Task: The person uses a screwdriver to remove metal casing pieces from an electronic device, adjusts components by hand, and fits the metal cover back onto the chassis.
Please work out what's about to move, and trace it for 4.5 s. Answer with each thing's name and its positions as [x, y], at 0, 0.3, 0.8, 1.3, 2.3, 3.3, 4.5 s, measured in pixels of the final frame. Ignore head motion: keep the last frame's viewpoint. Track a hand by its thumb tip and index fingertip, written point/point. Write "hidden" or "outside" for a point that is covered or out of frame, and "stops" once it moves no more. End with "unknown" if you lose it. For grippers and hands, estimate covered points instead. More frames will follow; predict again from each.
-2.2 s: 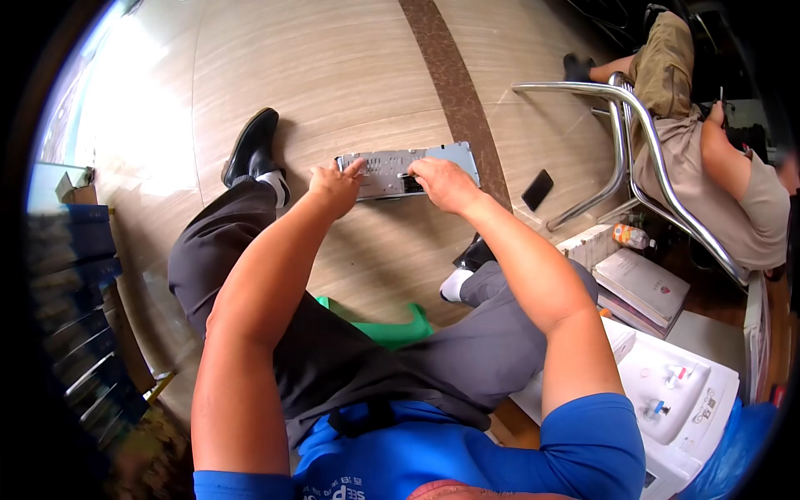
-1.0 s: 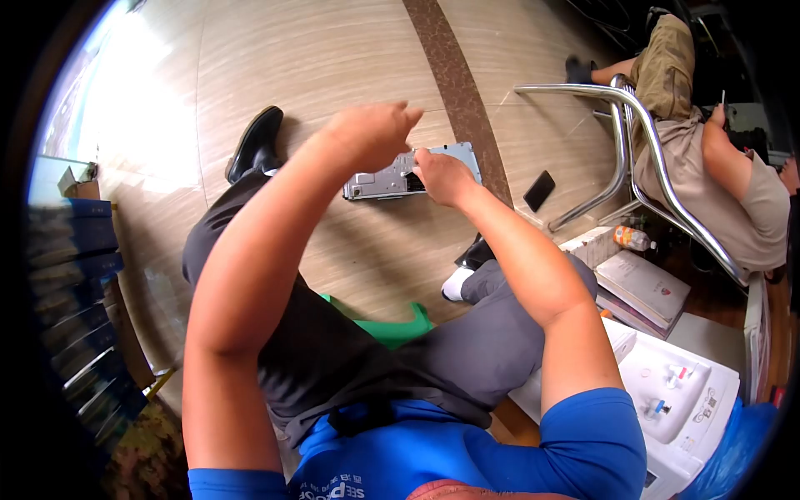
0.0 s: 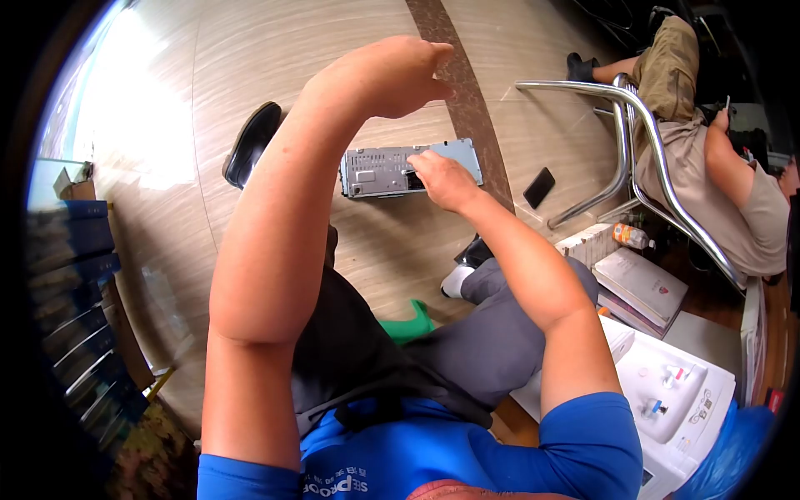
left hand: [443, 90]/[444, 49] [431, 92]/[432, 50] [404, 114]/[397, 92] [368, 168]/[374, 148] [374, 177]/[380, 151] stops

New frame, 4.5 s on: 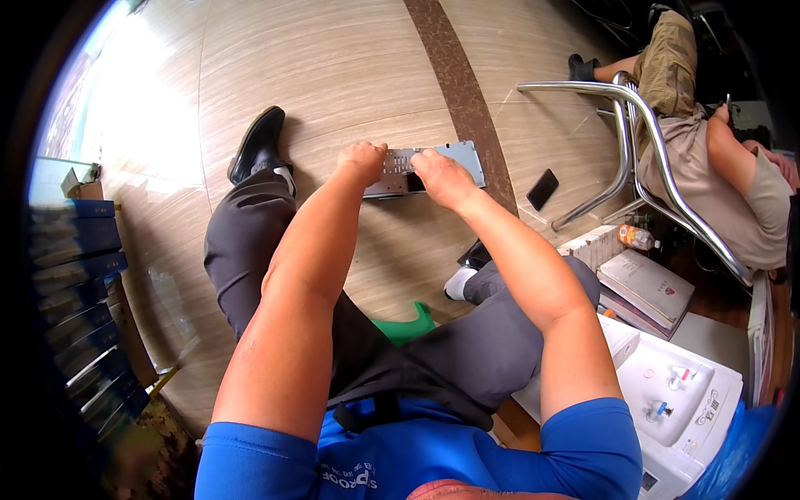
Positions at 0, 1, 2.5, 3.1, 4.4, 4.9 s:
thin screwdriver: hidden hidden hidden hidden [481, 160] [504, 156]
left hand: [374, 173]/[380, 153] [373, 169]/[379, 154] [375, 177]/[380, 152] [375, 178]/[383, 153] [354, 158]/[349, 155] [358, 150]/[351, 155]
right hand: [421, 170]/[419, 166] [417, 169]/[418, 168] [424, 168]/[431, 163] [423, 172]/[423, 175] [487, 161]/[501, 157] [509, 162]/[518, 156]

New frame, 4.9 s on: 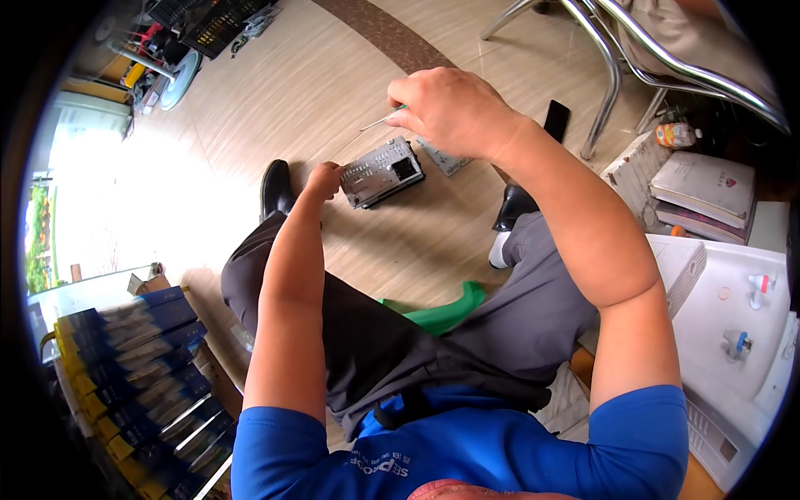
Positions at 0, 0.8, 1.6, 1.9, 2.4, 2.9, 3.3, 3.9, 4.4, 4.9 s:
silver metal car stereo chassis: [380, 172] [379, 174] [379, 174] [379, 174] [379, 174] [379, 174] [379, 174] [378, 174] [368, 177] [364, 181]
thin screwdriver: [390, 116] [368, 83] [364, 105] [354, 120] [371, 120] hidden hidden hidden hidden hidden
left hand: [344, 167]/[343, 173] [359, 139]/[357, 104] [352, 156]/[349, 133] [355, 173]/[350, 155] [355, 172]/[349, 158] [322, 152]/[326, 142] [305, 147]/[315, 136] [304, 156]/[312, 147] [318, 178]/[322, 169] [333, 186]/[337, 178]
right hand: [394, 119]/[408, 106] [384, 92]/[389, 76] [375, 109]/[375, 100] [368, 121]/[363, 111] [382, 122]/[377, 114] [415, 156]/[417, 152] [377, 168]/[380, 165] [391, 153]/[387, 149] [396, 159]/[395, 155] [385, 164]/[384, 158]

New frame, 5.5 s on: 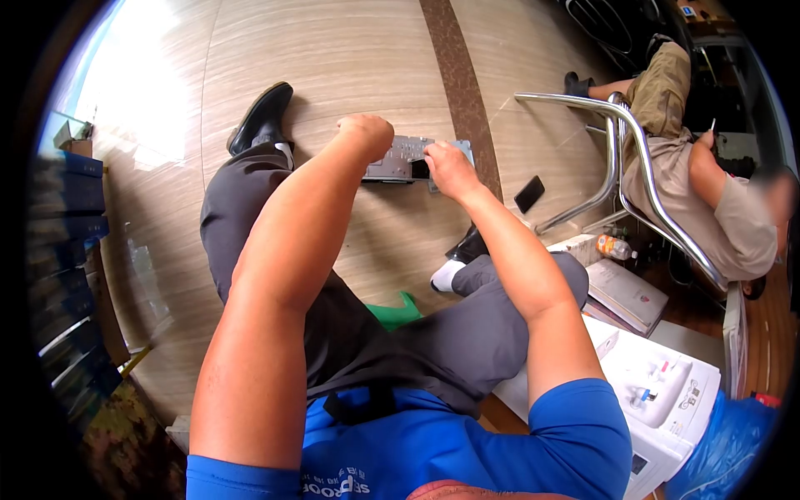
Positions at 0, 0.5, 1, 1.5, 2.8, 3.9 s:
left hand: [372, 152]/[376, 141] [378, 159]/[380, 146] [381, 156]/[386, 144] [373, 163]/[380, 150] [373, 183]/[380, 167] unknown

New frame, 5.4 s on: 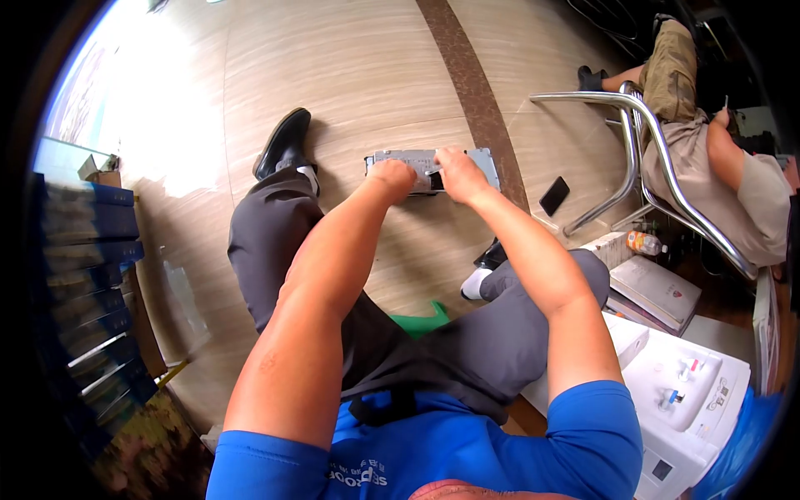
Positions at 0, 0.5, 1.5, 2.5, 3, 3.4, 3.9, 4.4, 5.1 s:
left hand: [401, 186]/[403, 183] [430, 176]/[428, 174] stops

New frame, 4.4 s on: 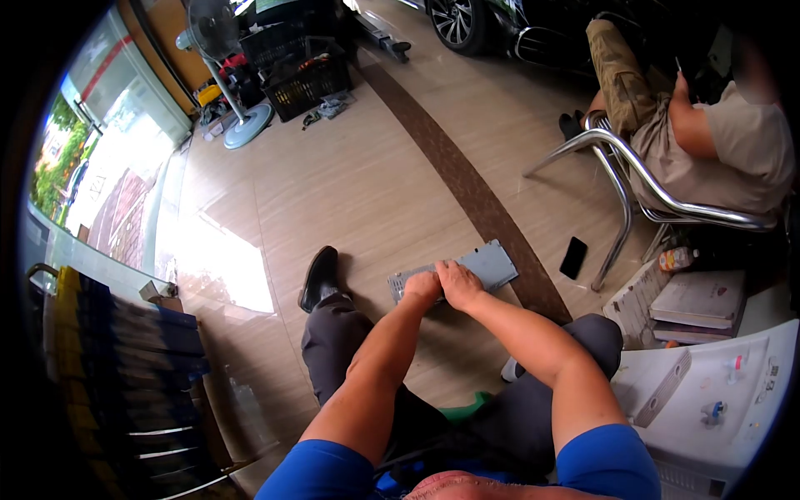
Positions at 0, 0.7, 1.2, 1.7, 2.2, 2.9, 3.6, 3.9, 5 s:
silver metal car stereo chassis: [419, 285] [420, 285] [422, 285] [428, 284] [438, 285] [434, 285] [438, 288] [431, 286] [431, 286]
thin screwdriver: hidden hidden hidden [504, 203] [506, 203] [500, 206] hidden hidden [467, 192]
left hand: [437, 282]/[436, 284] [439, 283]/[436, 284] [437, 280]/[434, 284] [436, 278]/[432, 281] [443, 282]/[436, 282] [437, 282]/[433, 281] [432, 265]/[426, 264] [471, 217]/[474, 226] [443, 205]/[450, 215]
right hand: [445, 274]/[444, 270] [444, 275]/[444, 272] [445, 251]/[448, 249] [516, 201]/[515, 189] [518, 202]/[516, 195] [510, 204]/[508, 198] [508, 197]/[506, 193] [499, 209]/[499, 203] [452, 200]/[454, 207]

